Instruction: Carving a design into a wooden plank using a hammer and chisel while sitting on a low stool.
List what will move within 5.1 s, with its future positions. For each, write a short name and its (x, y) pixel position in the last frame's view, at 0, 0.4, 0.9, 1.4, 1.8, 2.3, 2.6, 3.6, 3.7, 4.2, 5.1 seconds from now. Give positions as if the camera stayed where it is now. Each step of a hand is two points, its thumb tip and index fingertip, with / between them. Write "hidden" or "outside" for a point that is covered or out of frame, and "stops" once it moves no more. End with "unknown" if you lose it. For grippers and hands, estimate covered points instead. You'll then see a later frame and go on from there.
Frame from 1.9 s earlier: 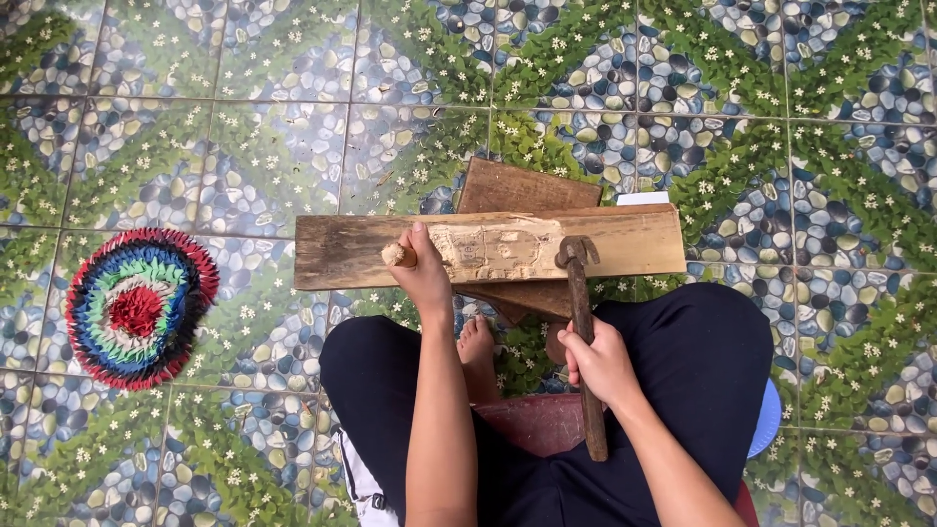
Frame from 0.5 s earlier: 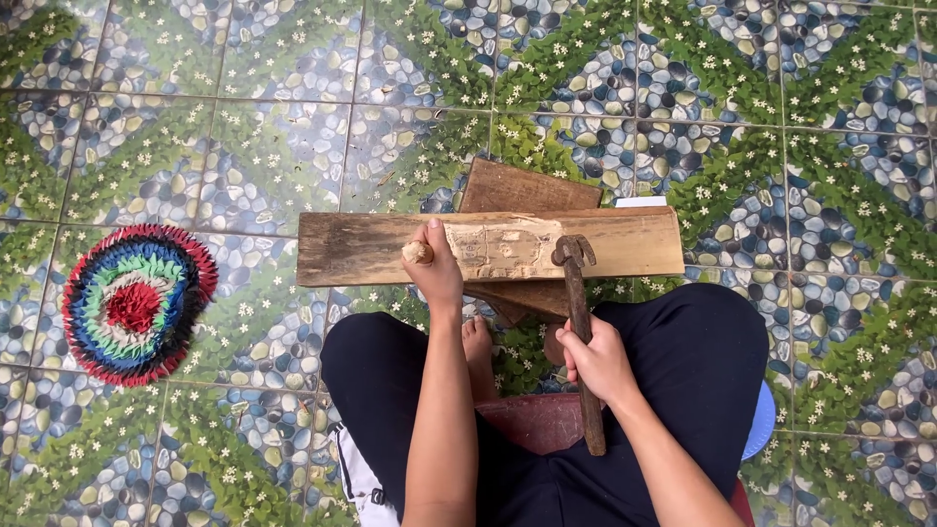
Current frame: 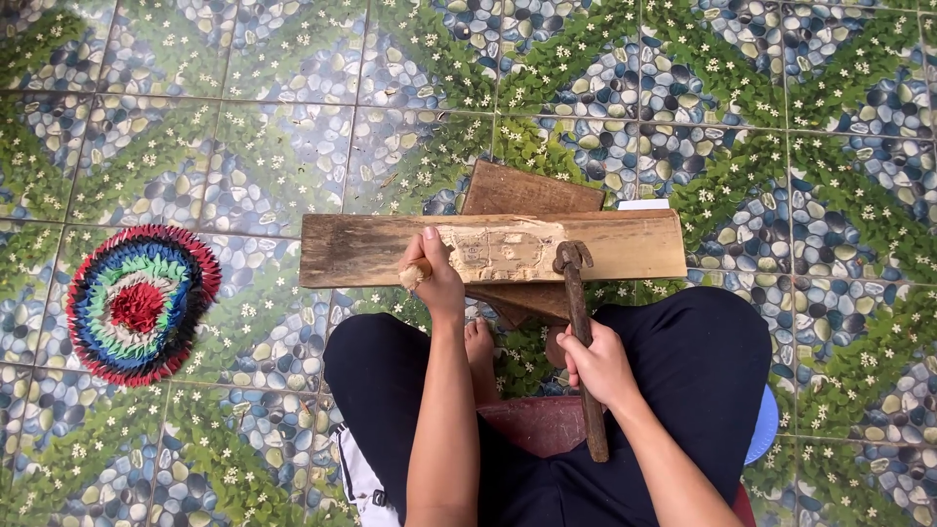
wood-handled chisel: (423, 268) (408, 260) (408, 257) (410, 254) stops

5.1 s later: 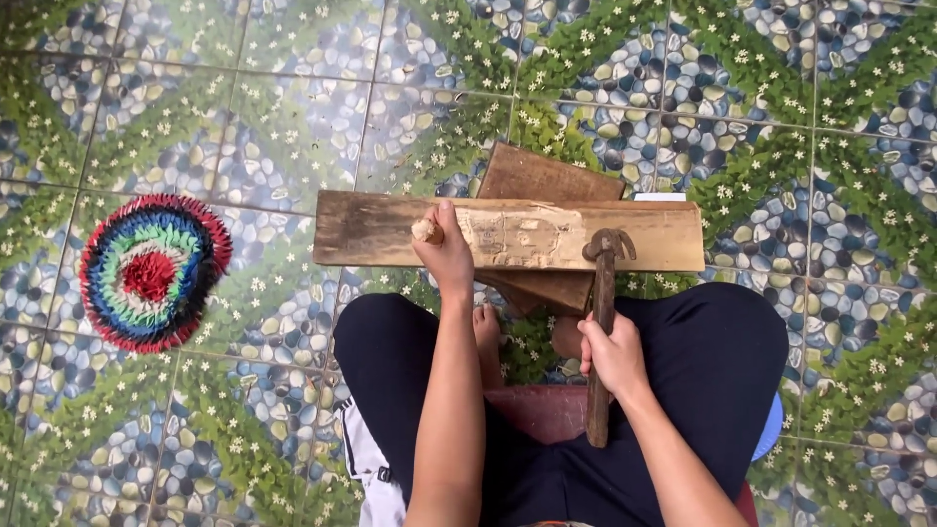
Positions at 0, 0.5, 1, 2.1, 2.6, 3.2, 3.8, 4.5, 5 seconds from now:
claw hammer with wooden handle: (603, 319) (600, 319) (598, 324) (594, 323) (588, 324) (580, 322) (612, 309) (604, 311) (608, 329)
wood-handled chisel: (432, 233) (433, 229) (431, 235) (438, 233) (390, 244) (372, 256) (363, 242) (371, 242) (459, 227)
left hand: (442, 207)/(448, 244) (443, 206)/(448, 243) (442, 206)/(448, 242) (451, 205)/(459, 241) (394, 203)/(418, 232) (341, 235)/(374, 257) (319, 230)/(362, 247) (353, 228)/(374, 249) (490, 196)/(477, 217)
right hand: (580, 325)/(583, 357) (577, 325)/(578, 357) (575, 326)/(577, 354) (570, 327)/(573, 343) (565, 329)/(572, 342) (561, 331)/(569, 339) (592, 320)/(589, 316) (582, 326)/(584, 321) (585, 321)/(586, 327)

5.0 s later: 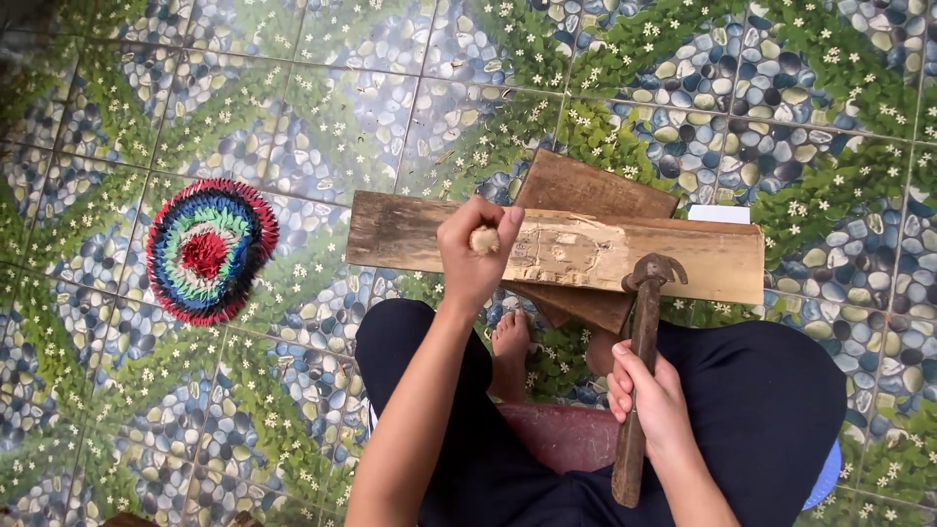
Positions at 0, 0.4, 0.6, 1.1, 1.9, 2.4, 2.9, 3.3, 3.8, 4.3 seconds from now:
claw hammer with wooden handle: (641, 359) (638, 354) (637, 349) (659, 348) (648, 375) (774, 371) (734, 376) (772, 371) (627, 364) (714, 363)
wood-handled chisel: (485, 242) (562, 270) (562, 270) (564, 269) (555, 261) (556, 261) (548, 261) stops
left hand: (519, 211)/(505, 232) (605, 257)/(579, 280) (592, 274)/(589, 275) (584, 275)/(581, 276) (577, 267)/(577, 267) (576, 266)/(572, 270) (567, 265)/(567, 269) (569, 267)/(566, 270) (577, 268)/(568, 275) (568, 265)/(563, 271)
right hand: (616, 348)/(617, 354) (613, 345)/(613, 352) (613, 344)/(613, 350) (633, 350)/(634, 367) (638, 383)/(640, 392) (735, 394)/(735, 405) (686, 394)/(682, 404) (735, 394)/(731, 399) (599, 386)/(603, 389) (676, 381)/(679, 395)

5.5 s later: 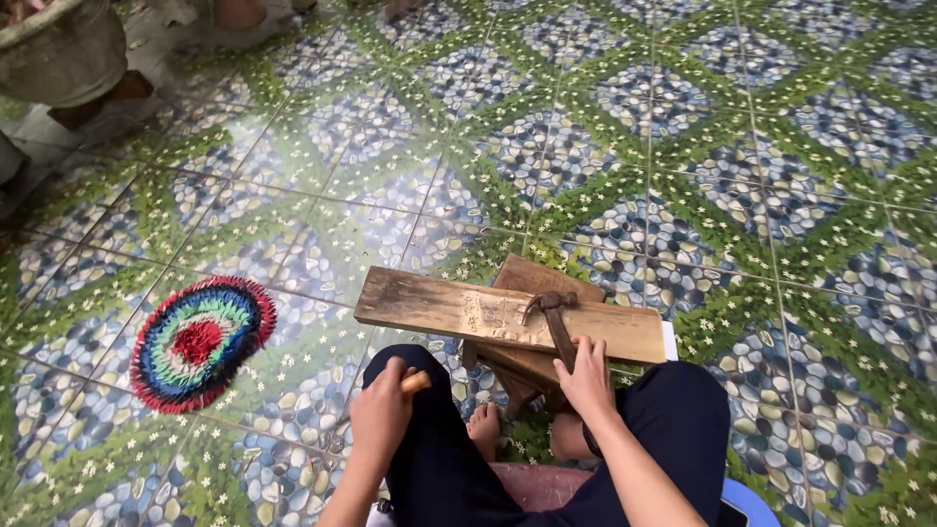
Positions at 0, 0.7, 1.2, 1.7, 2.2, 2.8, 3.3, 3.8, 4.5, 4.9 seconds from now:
wood-handled chisel: (398, 389) (528, 433) outside outside outside (632, 446) (564, 457) (543, 444) (539, 436) (538, 420)
left hand: (410, 378)/(401, 382) (547, 439)/(526, 466) outside outside outside (673, 439)/(644, 475) (594, 433)/(580, 470) (551, 418)/(544, 451) (557, 418)/(546, 443) (553, 412)/(544, 435)
right hand: (555, 362)/(571, 344) outside/(515, 486) outside outside outside (646, 410)/(616, 406) (541, 423)/(531, 419) (531, 412)/(518, 427) (535, 414)/(515, 416) (539, 410)/(524, 411)

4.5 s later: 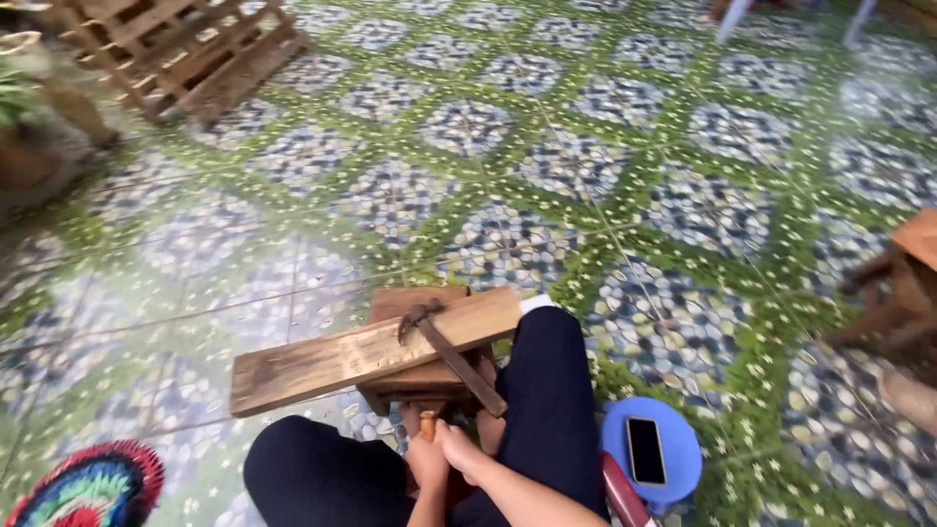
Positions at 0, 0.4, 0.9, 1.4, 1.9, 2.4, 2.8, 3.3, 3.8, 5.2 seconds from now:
wood-handled chisel: (427, 429) (429, 418) (431, 424) (438, 424) (430, 423) (433, 424) (431, 423) (432, 422) (436, 425) (447, 394)
left hand: (437, 406)/(435, 432) (440, 405)/(438, 428) (448, 418)/(444, 438) (446, 425)/(443, 444) (443, 425)/(439, 444) (447, 425)/(444, 444) (443, 426)/(439, 444) (446, 417)/(443, 444) (447, 422)/(449, 430) (440, 407)/(444, 391)
right hand: (438, 419)/(426, 431) (440, 413)/(431, 422) (441, 414)/(427, 427) (439, 406)/(431, 406) (443, 402)/(438, 397) (452, 399)/(450, 390) (458, 396)/(458, 385) (469, 393)/(471, 379) (447, 391)/(446, 375) (434, 395)/(454, 394)

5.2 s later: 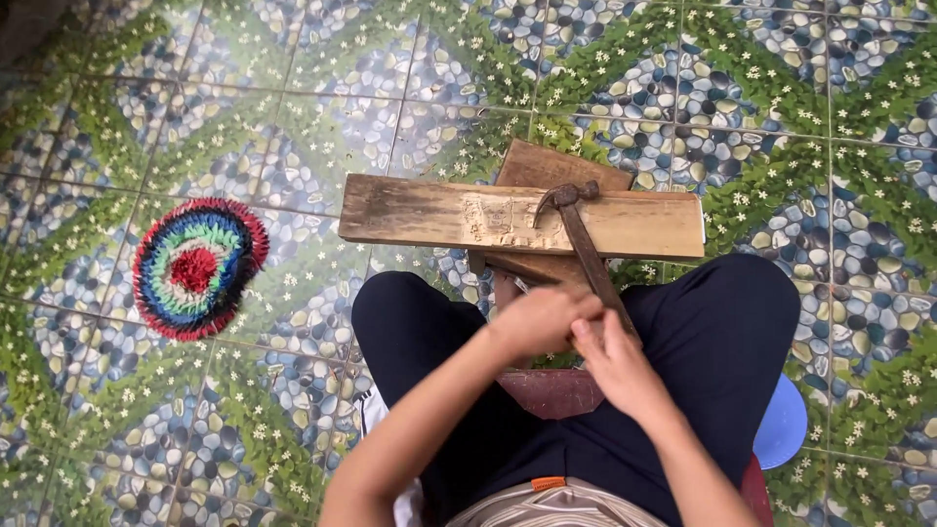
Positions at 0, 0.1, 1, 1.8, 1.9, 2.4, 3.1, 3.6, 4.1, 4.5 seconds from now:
wood-handled chisel: (590, 322) (584, 318) (509, 272) (505, 262) (518, 269) (514, 266) (489, 232) (488, 246) (495, 254) (487, 232)
left hand: (576, 332)/(587, 317) (535, 313)/(559, 277) (454, 258)/(445, 187) stops
right hand: (579, 325)/(592, 319) (567, 336)/(566, 332) (507, 271)/(513, 298) (507, 265)/(519, 301) (516, 268)/(529, 303) (509, 261)/(520, 294) (484, 238)/(493, 271) (485, 247)/(492, 287) (492, 253)/(496, 289) (485, 233)/(486, 267)

